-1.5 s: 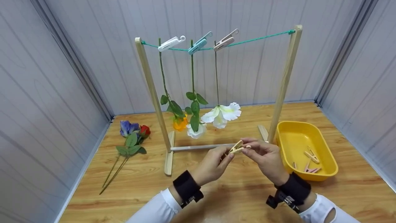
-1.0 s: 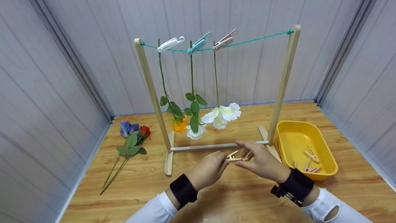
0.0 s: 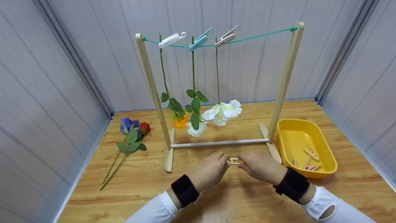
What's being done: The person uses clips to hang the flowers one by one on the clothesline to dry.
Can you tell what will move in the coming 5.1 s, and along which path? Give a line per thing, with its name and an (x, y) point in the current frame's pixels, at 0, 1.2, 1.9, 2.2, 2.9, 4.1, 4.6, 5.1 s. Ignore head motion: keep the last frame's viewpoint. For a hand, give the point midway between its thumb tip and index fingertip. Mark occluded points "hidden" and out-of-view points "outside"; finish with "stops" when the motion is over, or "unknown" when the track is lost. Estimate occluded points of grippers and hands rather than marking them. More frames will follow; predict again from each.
pale yellow clothespin: (234, 162) (236, 164) (237, 164) (237, 164) (238, 166) (238, 168) (238, 165) (242, 156)
red rose with leafy stem: (131, 149) (131, 149) (131, 149) (132, 147) (131, 142) (135, 136) (140, 133) (158, 135)
left hand: (227, 161) (159, 148) (125, 156) (126, 158) (125, 152) (125, 130) (131, 123) (152, 119)
right hand: (238, 162) (243, 166) (243, 167) (243, 167) (244, 168) (244, 170) (244, 169) (247, 160)

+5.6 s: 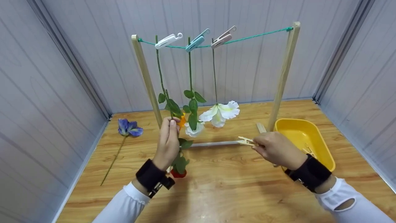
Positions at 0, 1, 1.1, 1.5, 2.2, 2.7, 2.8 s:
pale yellow clothespin: (247, 142) (262, 99) (264, 95) (271, 81) (272, 46) (270, 31) hidden
red rose with leafy stem: (175, 141) (225, 119) (227, 114) (237, 101) (250, 88) (246, 87) hidden
left hand: (175, 120) (226, 95) (229, 92) (240, 79) (252, 65) (249, 64) unknown
right hand: (252, 146) (268, 104) (270, 101) (276, 87) (279, 51) (275, 32) unknown

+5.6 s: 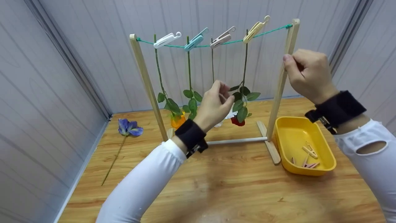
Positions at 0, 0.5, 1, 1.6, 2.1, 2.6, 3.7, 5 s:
peach-yellow clothespin: (310, 151) (310, 151) (310, 151) hidden hidden hidden (267, 132) (234, 149)
left hand: (230, 93) (206, 122) (201, 143) (203, 159) (204, 162) (202, 164) (209, 156) (230, 153)
right hand: (287, 65) (300, 102) (296, 127) (303, 145) (304, 146) unknown

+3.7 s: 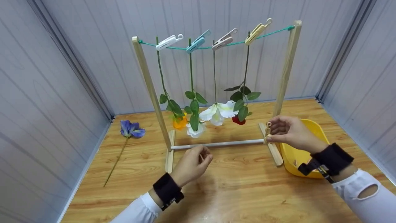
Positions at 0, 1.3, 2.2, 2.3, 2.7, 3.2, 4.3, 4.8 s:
peach-yellow clothespin: (267, 133) (235, 149) (233, 162) (232, 162) (231, 161) (237, 161) stops
left hand: (210, 155) (230, 153) (227, 162) (226, 162) (223, 159) (187, 140) (129, 151) (122, 156)
right hand: (265, 132) (237, 147) (233, 161) (233, 162) (235, 164) (241, 164) (241, 166) (241, 167)

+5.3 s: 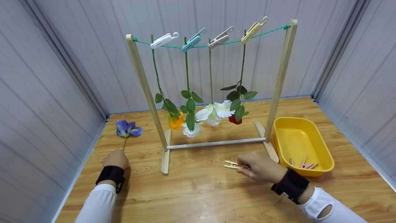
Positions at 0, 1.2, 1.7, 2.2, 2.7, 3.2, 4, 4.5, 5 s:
peach-yellow clothespin: (233, 165) (233, 167) (234, 166) (236, 161) (243, 152) (254, 136) (274, 97) (289, 80) (289, 61)
blue-purple flower with long stem: (124, 146) (134, 138) (141, 140) (161, 151) (179, 155) (200, 154) (242, 120) (260, 108) (263, 95)
left hand: (120, 159) (143, 144) (139, 126) (161, 121) (182, 125) (205, 122) (243, 96) (262, 84) (264, 70)
right hand: (237, 168) (237, 170) (237, 170) (240, 164) (247, 155) (258, 140) (277, 103) (291, 86) (294, 65)

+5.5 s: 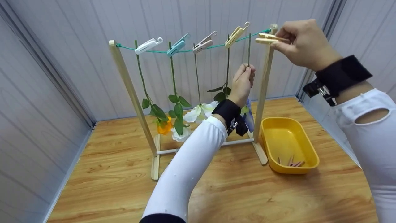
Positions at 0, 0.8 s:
peach-yellow clothespin: (269, 39) (261, 31)
right hand: (272, 43) (264, 27)

